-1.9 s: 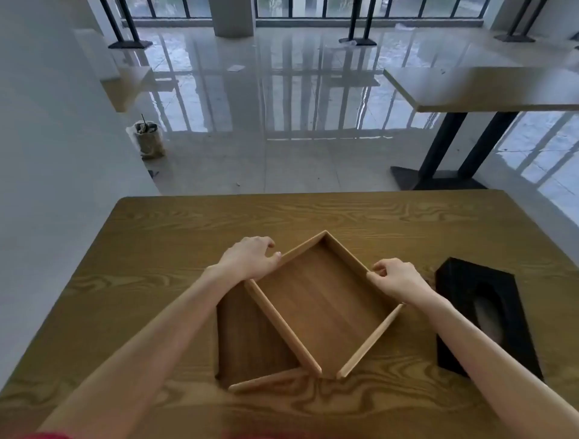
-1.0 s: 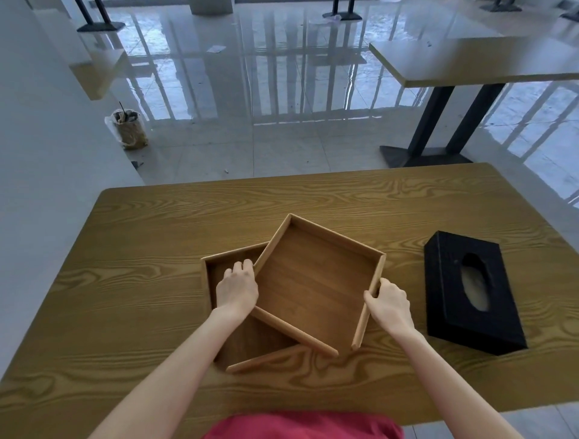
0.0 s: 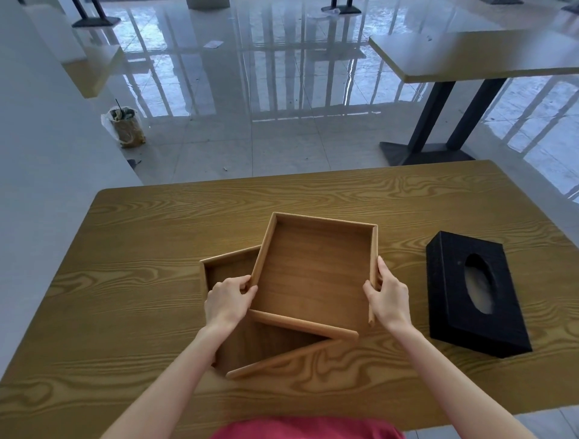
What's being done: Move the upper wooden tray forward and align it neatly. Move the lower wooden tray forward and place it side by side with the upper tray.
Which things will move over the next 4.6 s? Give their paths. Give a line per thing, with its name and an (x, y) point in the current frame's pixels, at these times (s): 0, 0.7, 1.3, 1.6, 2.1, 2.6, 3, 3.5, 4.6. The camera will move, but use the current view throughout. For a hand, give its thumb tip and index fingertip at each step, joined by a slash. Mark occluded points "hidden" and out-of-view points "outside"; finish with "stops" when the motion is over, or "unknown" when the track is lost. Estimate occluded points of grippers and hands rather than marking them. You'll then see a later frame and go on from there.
square wooden tray: (314, 273) (317, 209) (326, 197) (327, 198) (328, 193) stops
left hand: (256, 278)/(249, 267) (270, 210)/(263, 205) (287, 199)/(280, 196) (289, 204)/(280, 198) (309, 220)/(313, 209) (313, 217)/(316, 206) (316, 217)/(318, 208) (317, 219)/(320, 211) (262, 271)/(246, 242)
right hand: (366, 278)/(383, 251) (363, 208)/(372, 189) (364, 194)/(371, 178) (363, 198)/(370, 181) (336, 229)/(328, 215) (340, 222)/(331, 215) (343, 220)/(331, 214) (345, 224)/(333, 217) (319, 279)/(318, 254)

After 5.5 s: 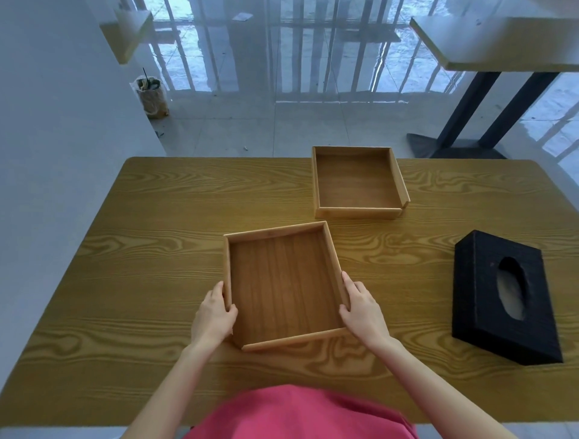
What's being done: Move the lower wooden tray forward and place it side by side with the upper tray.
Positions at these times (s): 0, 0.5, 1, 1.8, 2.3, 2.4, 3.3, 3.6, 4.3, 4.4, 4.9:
square wooden tray: (283, 286) (280, 287) (256, 257) (254, 234) (257, 225) (258, 217) (267, 186) stops
left hand: (232, 301)/(218, 277) (225, 303)/(213, 285) (202, 263)/(193, 250) (240, 265)/(214, 226) (245, 259)/(222, 220) (246, 250)/(225, 213) (256, 215)/(240, 187) (266, 215)/(268, 192) (271, 214)/(280, 202) stops
right hand: (344, 301)/(345, 266) (339, 302)/(340, 273) (308, 269)/(313, 244) (275, 274)/(285, 240) (284, 261)/(293, 227) (284, 250)/(293, 219) (298, 217)/(314, 179) (326, 215)/(321, 193) (328, 215)/(319, 200) stops

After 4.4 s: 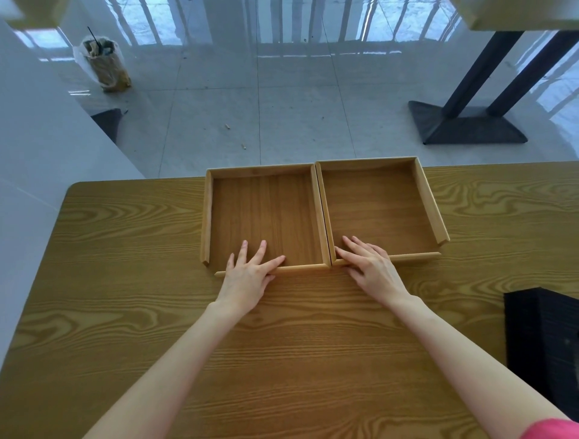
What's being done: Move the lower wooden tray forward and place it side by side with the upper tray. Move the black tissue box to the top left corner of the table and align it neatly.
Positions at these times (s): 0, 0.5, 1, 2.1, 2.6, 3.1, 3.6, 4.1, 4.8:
black tissue box: (546, 344) (546, 344) (546, 344) (546, 344) (546, 344) (546, 344) (523, 353) (497, 348) (448, 332)
left hand: (272, 269)/(282, 248) (273, 267)/(283, 248) (273, 273)/(281, 247) (294, 349)/(286, 292) (401, 364)/(379, 307) (511, 384)/(473, 332) outside/(531, 349) (549, 374)/(513, 325) (481, 361)/(436, 310)
right hand: (346, 263)/(334, 242) (346, 264)/(335, 242) (345, 266)/(335, 239) (348, 347)/(362, 295) (442, 369)/(456, 316) (548, 368)/(554, 317) outside outside/(578, 301) (541, 361)/(550, 310)

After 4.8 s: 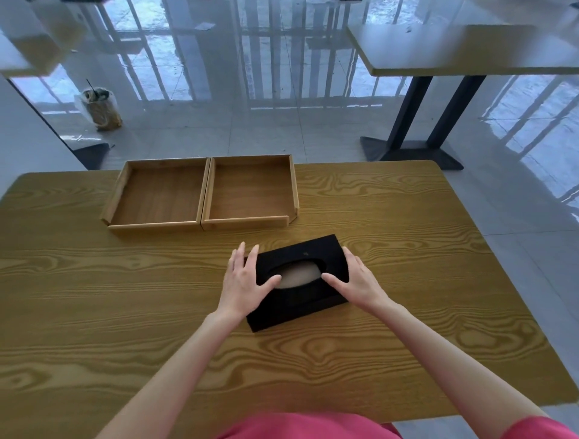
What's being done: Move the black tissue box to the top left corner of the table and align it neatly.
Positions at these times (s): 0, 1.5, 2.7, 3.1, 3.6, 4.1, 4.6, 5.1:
black tissue box: (298, 281) (175, 276) (36, 221) (46, 206) (49, 206) (57, 205) (46, 182) (42, 177)
left hand: (277, 274)/(254, 242) (108, 297)/(98, 261) outside outside outside (16, 228)/(8, 199) (11, 193)/(2, 168) (8, 188)/(1, 164)
right hand: (322, 273)/(344, 244) (187, 281)/(216, 251) (33, 218)/(62, 196) (46, 202)/(71, 181) (49, 215)/(77, 181) (55, 212)/(58, 180) (48, 189)/(52, 159) (46, 185)/(51, 156)

